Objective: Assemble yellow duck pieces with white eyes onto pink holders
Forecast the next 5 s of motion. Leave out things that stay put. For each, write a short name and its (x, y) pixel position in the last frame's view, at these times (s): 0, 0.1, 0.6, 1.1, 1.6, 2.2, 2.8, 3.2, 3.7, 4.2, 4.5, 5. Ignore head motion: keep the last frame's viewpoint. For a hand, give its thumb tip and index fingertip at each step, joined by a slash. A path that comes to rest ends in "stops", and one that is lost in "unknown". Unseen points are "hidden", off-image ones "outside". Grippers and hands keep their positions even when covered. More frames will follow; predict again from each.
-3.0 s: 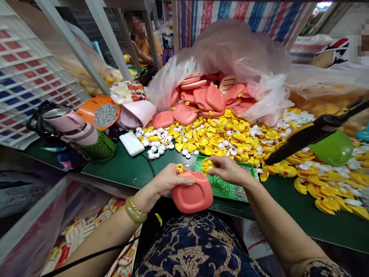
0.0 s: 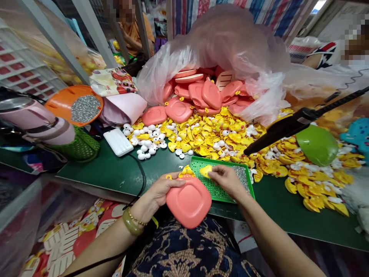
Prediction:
pink square holder: (189, 202) (188, 202) (191, 208) (197, 211) (199, 212) (202, 213) (204, 211) (205, 215) (209, 215) (205, 212) (209, 210) (201, 208)
yellow duck front half: (186, 172) (186, 172) (189, 176) (196, 176) (200, 177) hidden hidden hidden hidden (211, 190) (214, 193) (218, 197)
yellow duck back half: (206, 171) (204, 175) (208, 172) (197, 179) (200, 181) (203, 182) (208, 183) (207, 185) (210, 189) (209, 195) (211, 197) (215, 202)
left hand: (187, 185)/(191, 176) (188, 185)/(191, 177) (192, 189)/(194, 179) (200, 192)/(203, 179) (204, 193)/(207, 179) (210, 195)/(208, 179) (210, 195)/(214, 184) (206, 191)/(213, 188) (211, 197)/(217, 194) (210, 202)/(216, 190) (205, 203)/(212, 196) (215, 217)/(216, 204)
right hand: (210, 169)/(211, 170) (206, 176)/(208, 175) (206, 173)/(203, 167) (205, 184)/(200, 176) (210, 186)/(205, 179) (214, 187)/(208, 180) (210, 189)/(209, 172) (208, 190)/(207, 183) (210, 191)/(207, 187) (216, 196)/(213, 192) (214, 204)/(214, 198) (224, 207)/(224, 203)

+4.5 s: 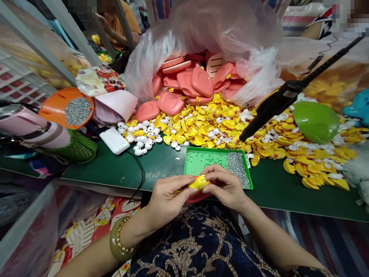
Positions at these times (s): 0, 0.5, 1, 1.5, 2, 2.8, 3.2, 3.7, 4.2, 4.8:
pink square holder: (198, 195) (192, 194) (196, 199) (187, 201) (167, 204) (148, 212) (163, 223) (188, 199) (189, 193) (189, 193)
yellow duck back half: (199, 183) (205, 188) (205, 193) (197, 193) (179, 196) (156, 214) (167, 198) (184, 172) (180, 166) (183, 168)
left hand: (195, 189)/(201, 182) (205, 201)/(207, 189) (199, 199)/(197, 204) (191, 200)/(190, 206) (176, 202)/(176, 208) (150, 223)/(157, 214) (171, 205)/(177, 199) (189, 176)/(192, 178) (184, 171)/(188, 170) (187, 174)/(190, 170)
right hand: (203, 189)/(202, 184) (213, 192)/(214, 188) (202, 199)/(197, 191) (193, 203)/(195, 192) (177, 206)/(178, 195) (159, 221)/(162, 218) (172, 199)/(177, 197) (206, 162)/(202, 162) (212, 134)/(209, 136) (215, 135)/(212, 133)

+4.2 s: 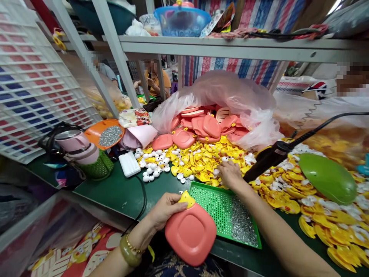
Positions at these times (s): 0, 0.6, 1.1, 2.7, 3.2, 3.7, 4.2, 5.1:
pink square holder: (191, 233) (191, 234) (201, 228) (172, 213) (173, 211) (187, 221) (204, 238) (204, 238)
yellow duck back half: (187, 200) (189, 203) (202, 209) (198, 231) (198, 225) (189, 196) (200, 205) (200, 205)
white eyes piece: hidden hidden (219, 187) (201, 222) (199, 216) (189, 188) (200, 200) (199, 200)
black electric screwdriver: (268, 160) (268, 160) (268, 160) (268, 160) (268, 160) (272, 158) (266, 192) (246, 192)
left hand: (189, 206)/(193, 206) (192, 211)/(195, 206) (206, 218)/(210, 215) (193, 231)/(201, 204) (192, 226)/(198, 220) (193, 205)/(195, 194) (205, 210)/(203, 209) (204, 211)/(203, 210)
right hand: (221, 171)/(218, 172) (223, 173)/(221, 170) (222, 186)/(218, 181) (211, 227)/(199, 223) (209, 224)/(198, 213) (256, 162)/(264, 159) (248, 203)/(247, 176) (232, 203)/(229, 180)

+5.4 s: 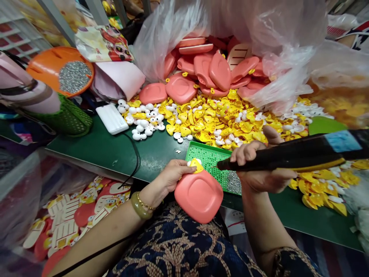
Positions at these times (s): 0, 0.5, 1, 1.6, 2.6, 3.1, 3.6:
black electric screwdriver: (297, 154) (251, 160) (235, 160) (258, 163) (263, 156) (249, 155) (236, 150)
right hand: (283, 174)/(265, 130) (241, 185)/(232, 135) (228, 190)/(216, 139) (259, 189)/(238, 140) (253, 169)/(244, 144) (242, 175)/(228, 135) (233, 169)/(222, 134)

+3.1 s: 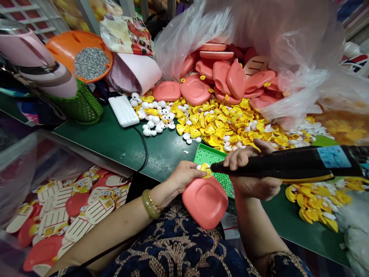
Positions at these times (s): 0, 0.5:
black electric screwdriver: (288, 164) (274, 158)
right hand: (272, 182)/(255, 142) (261, 175)/(248, 140)

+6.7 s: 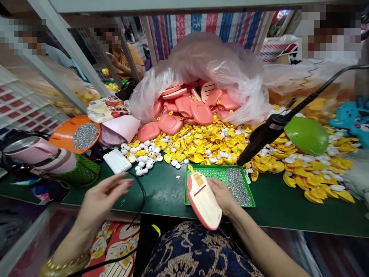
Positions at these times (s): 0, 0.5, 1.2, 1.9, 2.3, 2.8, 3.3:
pink square holder: (204, 200) (201, 204) (188, 208) (186, 214) (188, 210) (190, 211) (192, 213)
yellow duck front half: hidden hidden (245, 159) (196, 191) (194, 186) stops
left hand: (128, 182)/(126, 174) (192, 191)/(200, 187) (185, 197)/(189, 190) (186, 207)/(190, 198) (190, 204)/(191, 198) (191, 201)/(193, 191) (192, 198)/(193, 190)
right hand: (204, 179)/(201, 180) (202, 190)/(198, 196) (239, 163)/(247, 158) (196, 193)/(192, 185) (197, 187)/(196, 198) (197, 188)/(201, 199) (198, 187)/(203, 197)

